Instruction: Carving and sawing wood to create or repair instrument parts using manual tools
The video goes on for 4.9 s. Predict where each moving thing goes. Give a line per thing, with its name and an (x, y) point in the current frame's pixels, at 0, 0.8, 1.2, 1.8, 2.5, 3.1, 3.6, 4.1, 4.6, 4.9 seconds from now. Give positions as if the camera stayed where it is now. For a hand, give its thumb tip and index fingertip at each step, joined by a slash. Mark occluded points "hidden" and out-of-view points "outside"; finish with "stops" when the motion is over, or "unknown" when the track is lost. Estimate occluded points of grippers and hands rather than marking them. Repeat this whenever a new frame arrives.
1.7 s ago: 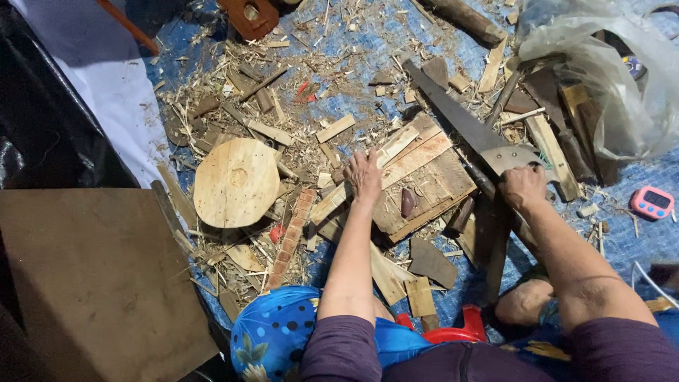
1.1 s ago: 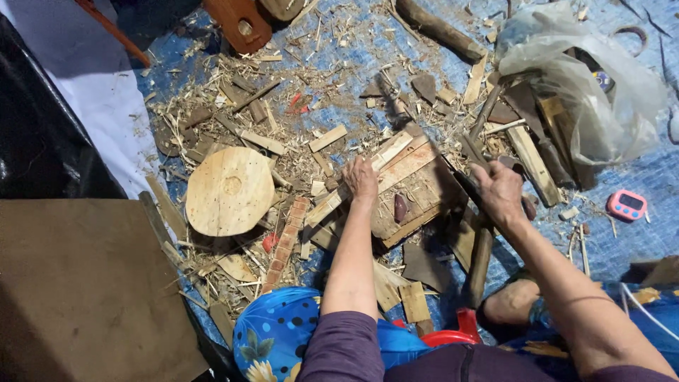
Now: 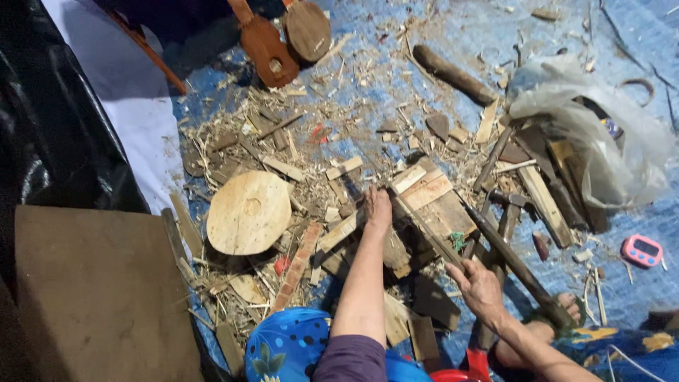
hand saw: (422, 227) (425, 221) (416, 215) (418, 217) (404, 196) (416, 209) (411, 206) (398, 194) (394, 197) (409, 203)
right hand: (450, 268)/(464, 278) (459, 270)/(477, 285) (442, 251)/(455, 266) (448, 263)/(462, 278) (431, 234)/(445, 248) (446, 256)/(461, 270) (438, 247)/(454, 263) (427, 235)/(442, 253) (420, 236)/(433, 249) (435, 248)/(450, 262)

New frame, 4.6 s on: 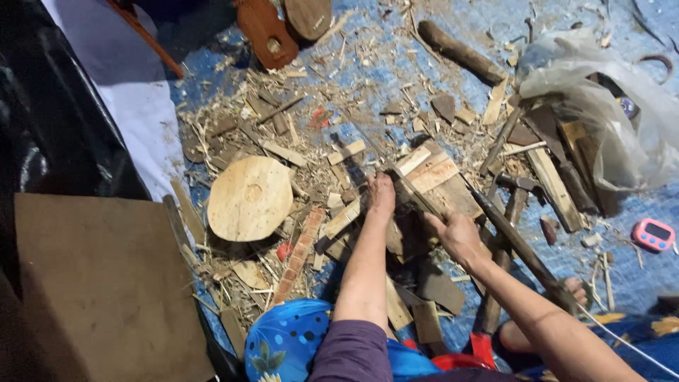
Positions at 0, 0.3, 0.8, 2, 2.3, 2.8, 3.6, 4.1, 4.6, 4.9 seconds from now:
hand saw: (398, 176) (413, 183) (404, 175) (412, 198) (413, 193) (421, 200) (415, 195) (418, 190) (413, 184) (418, 193)
right hand: (423, 217)/(436, 230) (438, 230)/(451, 243) (428, 213)/(439, 230) (440, 238)/(459, 259) (443, 240)/(456, 255) (451, 249)/(466, 263) (443, 240)/(458, 256) (453, 248)/(468, 263) (440, 236)/(451, 248) (448, 242)/(459, 254)

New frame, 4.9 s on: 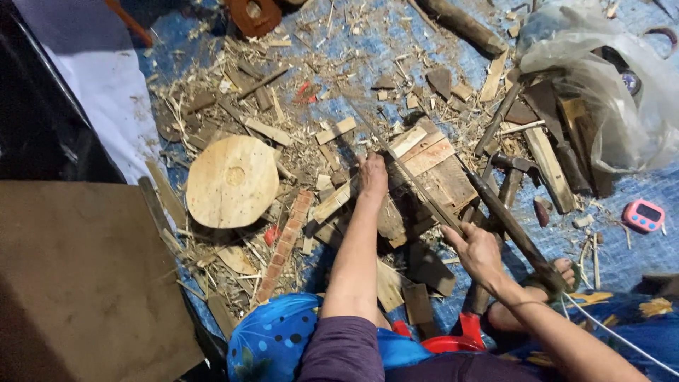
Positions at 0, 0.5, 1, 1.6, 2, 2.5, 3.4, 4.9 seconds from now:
hand saw: (414, 183) (408, 177) (403, 171) (405, 163) (406, 184) (408, 191) (407, 187) (395, 167)
left hand: (379, 165)/(380, 165) (376, 164)/(379, 164) (377, 168)/(379, 167) (377, 181)/(371, 174) (369, 170)/(370, 172) (368, 170)/(368, 173) (369, 175)/(369, 176) (376, 174)/(376, 170)
right hand: (445, 232)/(456, 243) (437, 226)/(447, 242) (426, 215)/(439, 231) (428, 207)/(437, 220) (439, 236)/(456, 248) (445, 243)/(462, 255) (438, 234)/(453, 247) (428, 215)/(443, 228)

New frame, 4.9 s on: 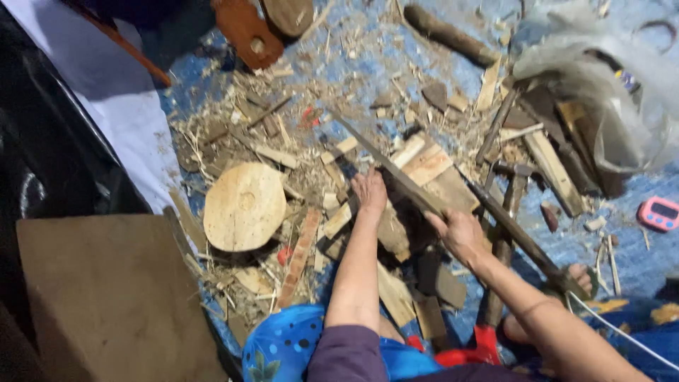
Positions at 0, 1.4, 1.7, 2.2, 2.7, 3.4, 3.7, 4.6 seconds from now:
hand saw: (393, 172) (409, 187) (411, 189) (397, 175) (391, 168) (397, 176) (409, 187) (421, 153)
right hand: (428, 217)/(444, 229) (446, 234)/(462, 249) (446, 239)/(462, 253) (428, 224)/(445, 238) (421, 216)/(439, 228) (434, 234)/(454, 246) (444, 239)/(462, 249) (457, 221)/(464, 238)

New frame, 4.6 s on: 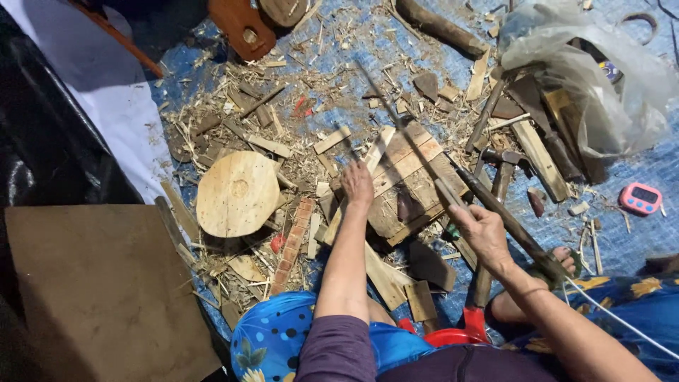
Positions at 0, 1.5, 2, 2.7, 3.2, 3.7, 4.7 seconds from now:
hand saw: (414, 143) (431, 147) (409, 186) (407, 189) (406, 183) (390, 166) (444, 156)
pale wood strip: (359, 186) (371, 166) (362, 182) (361, 181) (365, 179) (369, 179) (382, 179)
left hand: (370, 179)/(361, 163) (369, 145)/(364, 138) (377, 177)/(372, 162) (367, 170)/(365, 171) (370, 169)/(370, 172) (375, 170)/(375, 170) (368, 175)/(374, 174)
right hand: (448, 210)/(455, 226) (458, 214)/(463, 228) (443, 230)/(454, 243) (444, 240)/(464, 251) (443, 237)/(460, 250) (418, 210)/(436, 224) (466, 220)/(470, 233)

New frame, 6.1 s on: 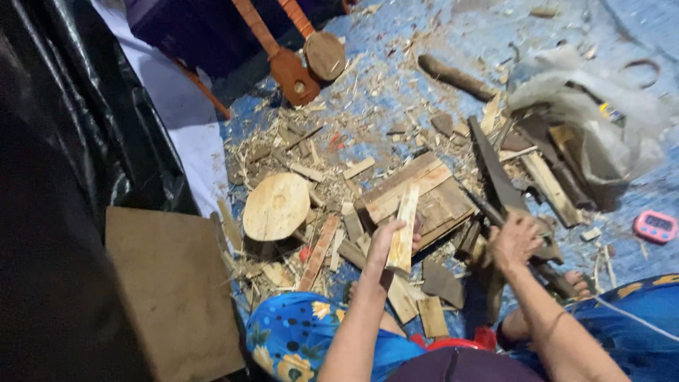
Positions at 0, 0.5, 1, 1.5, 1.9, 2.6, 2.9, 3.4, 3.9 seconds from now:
hand saw: (503, 186) (427, 138) stops
pale wood strip: (404, 226) (410, 234) (381, 213) (381, 204) (381, 205) (360, 185) (362, 183) (359, 171) (352, 164)
long-handled dark knife: (494, 218) (504, 231) (486, 225) (492, 214) (497, 225) (505, 206) (495, 168) (435, 217) (425, 223)
left hand: (404, 222)/(406, 224) (406, 218)/(415, 217) (340, 206)/(372, 203) (367, 201)/(370, 202) (350, 200)/(360, 208) (323, 185)/(338, 191) (331, 181)/(339, 183) (330, 151)/(338, 161) (317, 145)/(335, 155)
right hand: (493, 227)/(510, 215) (456, 194)/(472, 187) (530, 190)/(525, 196) (477, 201)/(479, 195) (469, 206)/(479, 198) (480, 195)/(495, 205) (478, 160)/(482, 165) (422, 213)/(421, 196) (416, 228)/(410, 207)

